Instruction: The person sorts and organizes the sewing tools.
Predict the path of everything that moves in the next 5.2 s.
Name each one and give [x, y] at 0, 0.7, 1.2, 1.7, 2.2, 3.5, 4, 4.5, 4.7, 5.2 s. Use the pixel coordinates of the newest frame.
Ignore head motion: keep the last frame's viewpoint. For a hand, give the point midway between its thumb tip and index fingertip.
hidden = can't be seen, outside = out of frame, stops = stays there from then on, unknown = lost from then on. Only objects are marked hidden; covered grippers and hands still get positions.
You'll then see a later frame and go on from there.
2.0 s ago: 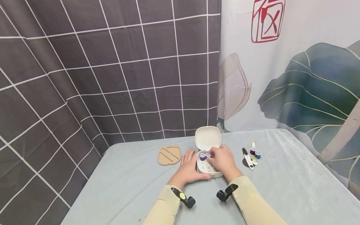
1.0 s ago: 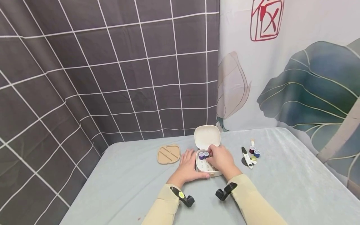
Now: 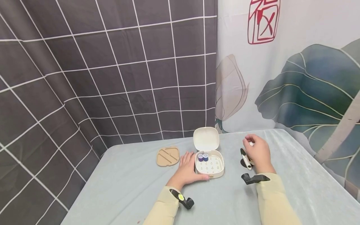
dark red thread spool: [251, 150] [252, 149] [252, 150] [252, 148] [244, 144] [218, 149] [213, 154] [212, 156] stops
right hand: [249, 139] [253, 147] [254, 150] [254, 147] [246, 142] [219, 149] [214, 155] [213, 158] stops

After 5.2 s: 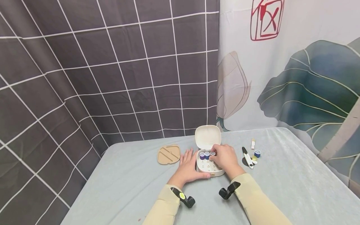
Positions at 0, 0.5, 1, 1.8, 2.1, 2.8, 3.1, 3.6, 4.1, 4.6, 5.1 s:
right hand: [214, 156] [214, 156] [214, 157] [215, 156] [215, 155] [235, 139] [247, 139] [258, 146] [260, 153] [260, 154] [259, 148]

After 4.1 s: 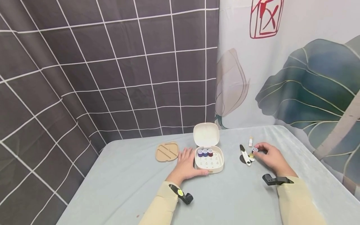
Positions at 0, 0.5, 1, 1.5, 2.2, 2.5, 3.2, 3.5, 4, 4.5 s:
teal blue thread spool: [255, 151] [255, 151] [255, 146] [239, 144] [222, 146] [219, 148] [217, 152] stops
right hand: [258, 151] [257, 151] [257, 145] [242, 143] [226, 145] [222, 147] [219, 151] [218, 152] stops

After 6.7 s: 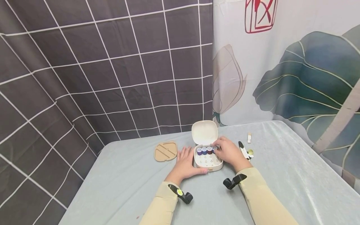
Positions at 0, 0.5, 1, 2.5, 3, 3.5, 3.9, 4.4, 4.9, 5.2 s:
tan divided tray: [166, 151] [166, 151] [166, 151] [166, 151] [166, 151] [168, 151] [168, 151] [169, 151] [173, 152] [177, 153]
left hand: [203, 159] [203, 159] [203, 159] [201, 159] [180, 149] [171, 150] [169, 156] [171, 157] [175, 157] [178, 157]
right hand: [217, 149] [217, 147] [223, 142] [217, 157] unknown

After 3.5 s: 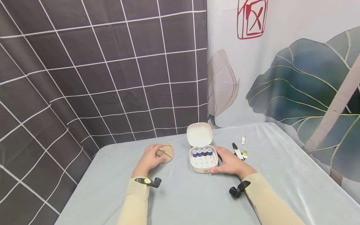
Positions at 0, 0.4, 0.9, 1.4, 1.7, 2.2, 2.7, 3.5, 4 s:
tan divided tray: [164, 153] [164, 153] [165, 153] [169, 154] [173, 155] [177, 155] [190, 154] [203, 156] [206, 156]
left hand: [166, 152] [165, 158] [167, 159] [171, 159] [173, 159] [179, 159] [192, 159] [205, 159] [210, 160]

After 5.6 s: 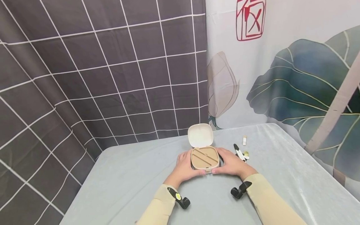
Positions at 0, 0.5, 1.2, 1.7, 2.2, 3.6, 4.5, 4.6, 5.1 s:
white thread snips with black cap: [240, 154] [240, 154] [240, 154] [238, 152] [236, 151] [213, 153] [206, 156] stops
right hand: [214, 160] [214, 161] [240, 147] [244, 157] [243, 158] [219, 159] [211, 158] stops

